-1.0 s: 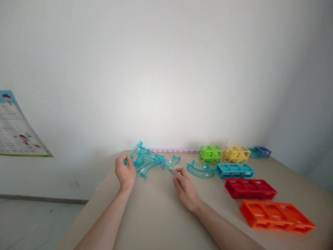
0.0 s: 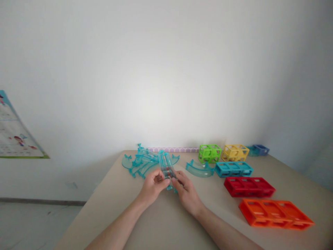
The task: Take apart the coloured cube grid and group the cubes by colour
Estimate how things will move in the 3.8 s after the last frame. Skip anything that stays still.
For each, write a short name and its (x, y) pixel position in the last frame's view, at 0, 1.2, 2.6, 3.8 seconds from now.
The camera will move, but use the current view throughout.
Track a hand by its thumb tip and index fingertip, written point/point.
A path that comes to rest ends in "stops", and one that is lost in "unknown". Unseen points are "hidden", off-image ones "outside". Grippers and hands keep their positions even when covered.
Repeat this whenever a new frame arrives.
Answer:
straight clear teal track piece: (170, 169) (171, 173) (184, 184) (201, 181)
straight clear teal track piece: (164, 167) (164, 173) (184, 189) (201, 187)
left hand: (170, 180)/(162, 183) (168, 181)/(169, 177) (174, 195)/(181, 185) (166, 193)/(177, 182)
right hand: (173, 177)/(166, 172) (170, 185)/(171, 172) (193, 170)/(194, 165) (196, 186)/(188, 175)

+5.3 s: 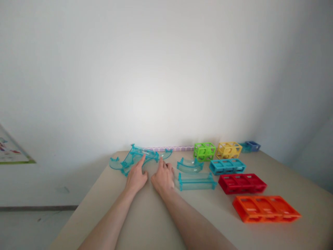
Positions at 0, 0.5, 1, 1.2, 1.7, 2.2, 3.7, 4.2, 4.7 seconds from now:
wavy clear teal track piece: (144, 153) (144, 153) (145, 156) (144, 156) (139, 160) (109, 156) (151, 179) (152, 181) (148, 182)
wavy clear teal track piece: hidden (145, 165) (146, 163) (146, 163) (143, 171) hidden (162, 174) (164, 179) (169, 200)
left hand: (144, 171)/(145, 155) (136, 163)/(137, 158) (133, 166)/(135, 165) (133, 165)/(133, 159) (135, 162)/(136, 160) (114, 157)/(114, 160) (155, 173)/(154, 167) (155, 174)/(159, 169) (153, 172)/(157, 173)
right hand: (158, 173)/(161, 160) (154, 176)/(149, 161) (150, 172)/(147, 168) (147, 172)/(145, 171) (154, 175)/(148, 175) unknown

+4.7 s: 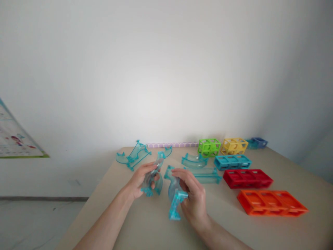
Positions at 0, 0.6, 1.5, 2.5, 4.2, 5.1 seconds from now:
wavy clear teal track piece: (153, 175) (161, 180) (155, 175) (149, 177) (203, 197) (214, 199)
wavy clear teal track piece: (174, 191) (170, 180) (159, 175) (156, 177) (203, 190) (212, 191)
left hand: (159, 165)/(162, 166) (166, 179)/(169, 161) (152, 157)/(149, 151) (149, 155)/(148, 155) (190, 210)/(184, 204) (171, 175)/(173, 174)
right hand: (179, 180)/(171, 178) (176, 180)/(175, 162) (161, 190)/(161, 174) (159, 194)/(159, 194) (146, 220)/(143, 218) (160, 216)/(148, 210)

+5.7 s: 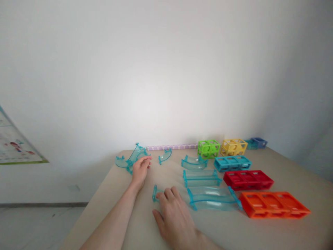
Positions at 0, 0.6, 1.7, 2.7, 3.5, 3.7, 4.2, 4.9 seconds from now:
curved clear teal track piece: (158, 196) (155, 210) (158, 205) (160, 197) (161, 187) (162, 189) (160, 200) (164, 175)
curved clear teal track piece: (166, 156) (154, 151) (146, 166) (152, 175) (154, 182) (156, 186) (156, 200) (163, 172)
left hand: (150, 158)/(151, 157) (156, 156)/(154, 160) (144, 169)/(146, 173) (147, 173)/(153, 174) (157, 192)/(158, 180) (154, 188)/(153, 191) (155, 176)/(161, 179) (156, 180)/(156, 178)
right hand: (157, 211)/(155, 200) (166, 222)/(156, 200) (170, 201)/(156, 192) (165, 200)/(161, 184) (163, 196)/(169, 175) (167, 193)/(166, 176) (166, 199)/(159, 188) (155, 233)/(142, 221)

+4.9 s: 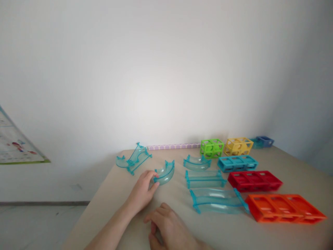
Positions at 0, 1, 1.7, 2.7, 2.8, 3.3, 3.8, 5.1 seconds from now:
curved clear teal track piece: (166, 175) (169, 187) (164, 176) (171, 153) (174, 152) (185, 151) stops
curved clear teal track piece: (165, 172) (167, 186) (162, 175) (170, 151) (173, 150) (184, 149) stops
straight clear teal track piece: (135, 154) (135, 154) (135, 154) (135, 154) (135, 154) (135, 154) (135, 154) (143, 159)
left hand: (158, 181)/(158, 179) (159, 179)/(164, 173) (146, 180)/(159, 167) (167, 154)/(167, 153) (168, 154)/(171, 151) (172, 152)/(178, 150) (168, 152)/(174, 147) (138, 169)/(145, 166)
right hand: (157, 236)/(144, 223) (153, 240)/(146, 236) (154, 241)/(145, 237) (153, 242)/(144, 241) (151, 244)/(144, 240) (147, 243)/(143, 240) (149, 241)/(143, 242) (164, 215)/(152, 209)

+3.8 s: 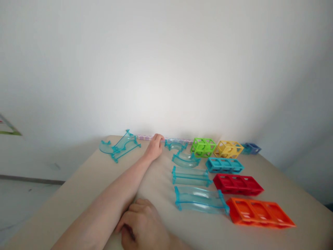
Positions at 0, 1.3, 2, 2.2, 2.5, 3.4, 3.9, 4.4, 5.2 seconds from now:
straight clear teal track piece: (126, 152) (126, 152) (126, 209) (126, 207) (125, 197) (122, 210) (120, 207) (135, 174) (149, 175)
straight clear teal track piece: (123, 142) (131, 148) (128, 158) (128, 154) (119, 148) (133, 192) (132, 194) (138, 173) (150, 170)
curved clear teal track piece: (106, 149) (106, 149) (97, 176) (100, 177) stops
curved clear teal track piece: (130, 141) (130, 141) (128, 161) (130, 163) stops
left hand: (158, 144)/(165, 140) (123, 158)/(132, 155) (125, 162)/(129, 161) (122, 156)/(127, 151) (121, 152)/(122, 142) (131, 152)/(144, 166) (143, 164)/(144, 162) (130, 153)/(130, 151) (156, 192)/(155, 172)
right hand: (124, 234)/(117, 235) (144, 209)/(132, 202) (135, 207)/(136, 209) (143, 209)/(135, 200) (145, 202)/(142, 180) (144, 194)/(142, 183) (144, 192)/(145, 183) (144, 199)/(149, 179) (129, 225)/(119, 219)

